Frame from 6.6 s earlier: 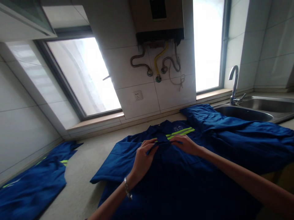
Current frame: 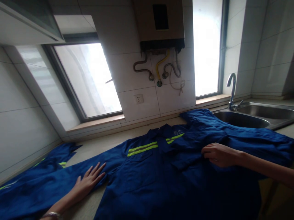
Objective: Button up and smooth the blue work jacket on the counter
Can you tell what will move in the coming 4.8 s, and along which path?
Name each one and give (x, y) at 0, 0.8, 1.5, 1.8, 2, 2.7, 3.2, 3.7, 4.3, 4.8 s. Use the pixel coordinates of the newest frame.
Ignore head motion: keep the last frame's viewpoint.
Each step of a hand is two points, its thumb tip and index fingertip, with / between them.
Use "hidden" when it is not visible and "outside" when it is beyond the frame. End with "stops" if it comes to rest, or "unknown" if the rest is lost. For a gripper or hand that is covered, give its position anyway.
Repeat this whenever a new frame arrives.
left hand: (101, 175)/(104, 164) (167, 154)/(171, 151) (172, 151)/(176, 151) (172, 151)/(176, 153) (172, 151)/(176, 153) (173, 152)/(177, 156) (172, 153)/(176, 157) (175, 149)/(177, 149) (176, 151)/(179, 152) (176, 153)/(180, 154)
right hand: (210, 159)/(205, 163) (177, 163)/(175, 164) (179, 158)/(175, 157) (180, 155)/(176, 157) (181, 156)/(176, 157) (180, 155)/(177, 153) (181, 155)/(178, 158) (182, 153)/(178, 153) (185, 156)/(178, 155) (185, 156)/(180, 157)

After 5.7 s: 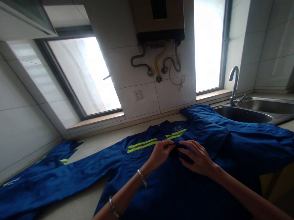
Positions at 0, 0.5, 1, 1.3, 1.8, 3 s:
left hand: (175, 146)/(177, 146) (178, 148)/(179, 146) (179, 150)/(181, 150) (180, 151)/(182, 152) (179, 159)/(181, 153) (176, 148)/(176, 149)
right hand: (183, 158)/(179, 151) (190, 159)/(184, 157) (188, 154)/(183, 152) (187, 155)/(183, 152) (184, 155)/(180, 150) (191, 139)/(190, 139)

